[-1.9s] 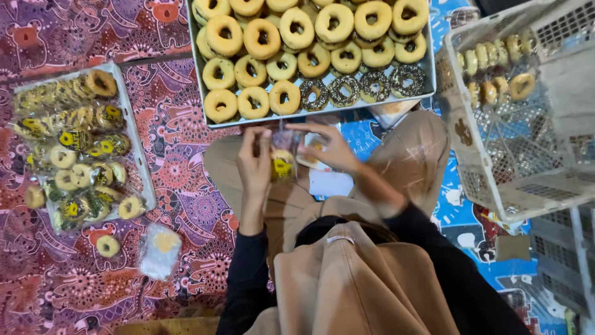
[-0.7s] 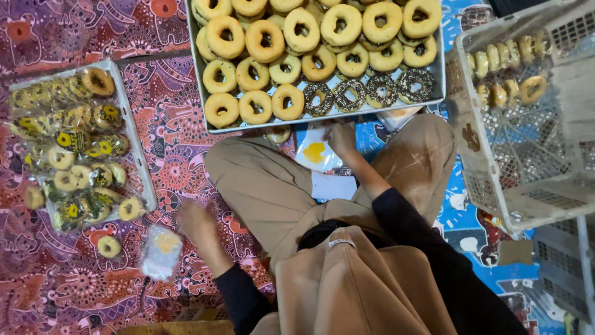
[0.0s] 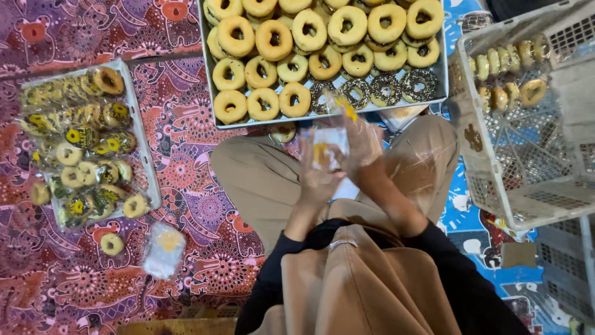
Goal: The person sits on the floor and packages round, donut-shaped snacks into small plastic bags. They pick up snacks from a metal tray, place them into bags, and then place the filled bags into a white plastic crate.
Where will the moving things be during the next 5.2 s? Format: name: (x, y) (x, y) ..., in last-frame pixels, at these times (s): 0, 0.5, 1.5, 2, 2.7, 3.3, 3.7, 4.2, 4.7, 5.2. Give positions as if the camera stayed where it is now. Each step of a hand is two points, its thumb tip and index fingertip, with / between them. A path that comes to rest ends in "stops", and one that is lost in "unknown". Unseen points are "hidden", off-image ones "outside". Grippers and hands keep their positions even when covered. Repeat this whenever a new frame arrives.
ring donut with chocolate sprinkles: (295, 100) (296, 100) (268, 135) (323, 179) (305, 167) (272, 182) (285, 140) hidden hidden hidden
ring donut with chocolate sprinkles: (263, 104) (263, 104) (263, 104) (263, 104) (263, 104) (263, 104) (263, 104) (263, 104) (262, 106) (296, 100)
clear plastic bag with yellow logo: (340, 114) (246, 148) (268, 137) (323, 172) (301, 172) (272, 188) hidden hidden hidden hidden
clear plastic bag with yellow logo: hidden hidden hidden hidden (325, 147) (325, 147) (321, 148) (338, 152) (215, 147) (248, 107)
left hand: (340, 167)/(334, 144) (209, 146)/(216, 135) (268, 139)/(254, 99) (299, 139)/(304, 136) (293, 182)/(291, 174) (260, 187)/(259, 188) (282, 122)/(271, 108) (341, 153)/(341, 147) (191, 149)/(203, 144) (218, 116)/(231, 106)
right hand: (327, 160)/(324, 131) (281, 103)/(306, 90) (295, 150)/(295, 133) (322, 157)/(319, 146) (364, 156)/(363, 142) (286, 186)/(283, 187) (321, 141)/(327, 127) (337, 163)/(331, 154) (257, 130)/(253, 111) (302, 119)/(310, 90)

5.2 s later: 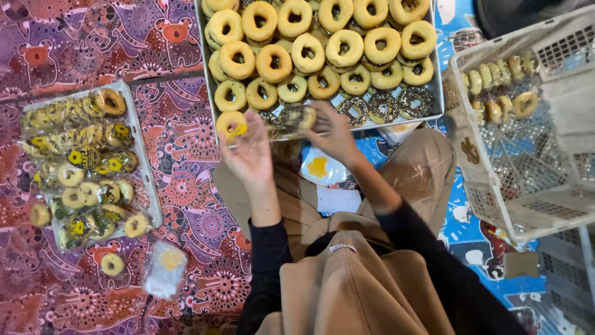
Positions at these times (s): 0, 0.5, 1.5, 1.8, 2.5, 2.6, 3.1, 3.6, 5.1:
bagged ring donut: (285, 153) (285, 153) (285, 153) (285, 153) (285, 153) (285, 153) (290, 159) (272, 222) (540, 107)
ring donut with chocolate sprinkles: hidden hidden hidden hidden hidden hidden hidden (263, 216) (547, 106)
ring donut with chocolate sprinkles: (297, 119) (301, 133) (336, 178) (301, 182) (268, 196) (259, 174) (260, 190) (261, 208) (555, 104)
clear plastic bag with yellow logo: (251, 129) (318, 138) (358, 179) (323, 191) (268, 188) (259, 171) hidden hidden hidden
left hand: (219, 135)/(232, 125) (281, 132)/(280, 104) (326, 170)/(322, 162) (284, 171)/(288, 165) (247, 187)/(247, 188) (246, 187)/(245, 191) (287, 146)/(276, 140) (277, 226)/(248, 188) (502, 118)/(504, 110)
right hand: (302, 136)/(309, 108) (318, 157)/(322, 133) (334, 176)/(334, 170) (374, 177)/(375, 170) (273, 183)/(275, 184) (275, 181)/(276, 186) (287, 149)/(299, 159) (265, 229)/(264, 193) (516, 103)/(571, 95)

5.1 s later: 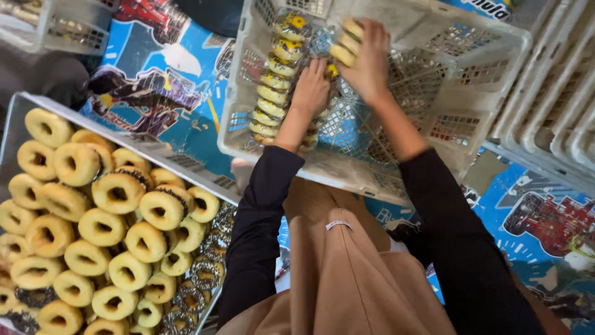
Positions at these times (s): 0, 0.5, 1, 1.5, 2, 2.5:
bagged ring donut: (342, 55) (321, 56) (322, 61) (315, 65) stops
ring donut with chocolate sprinkles: (349, 42) (322, 43) (325, 47) (320, 50) stops
ring donut with chocolate sprinkles: (353, 29) (324, 29) (326, 31) (322, 33) stops
left hand: (334, 74)/(329, 62) (322, 77)/(315, 66) (313, 70)/(314, 59) (300, 122)/(301, 112) (264, 260)/(258, 255) (262, 246)/(233, 250)
right hand: (328, 56)/(355, 8) (315, 58)/(312, 4) (315, 66)/(314, 6) (350, 42)/(371, 13) (317, 150)/(310, 139) (234, 246)/(220, 237)

